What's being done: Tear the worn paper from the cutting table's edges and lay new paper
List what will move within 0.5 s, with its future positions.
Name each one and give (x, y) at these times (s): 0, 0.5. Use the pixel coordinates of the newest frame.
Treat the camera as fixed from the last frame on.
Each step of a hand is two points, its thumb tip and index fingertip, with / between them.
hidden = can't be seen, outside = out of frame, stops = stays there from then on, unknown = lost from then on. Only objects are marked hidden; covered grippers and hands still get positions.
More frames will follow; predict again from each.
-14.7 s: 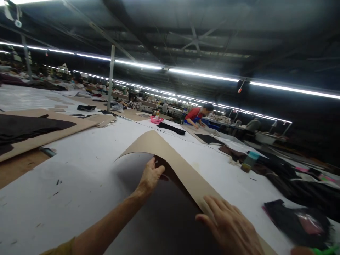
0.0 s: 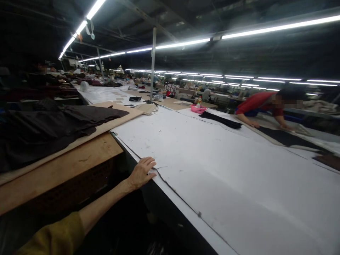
large white paper sheet with brown underside: (226, 170) (223, 177)
left hand: (154, 173)/(155, 165) (164, 170)/(165, 173)

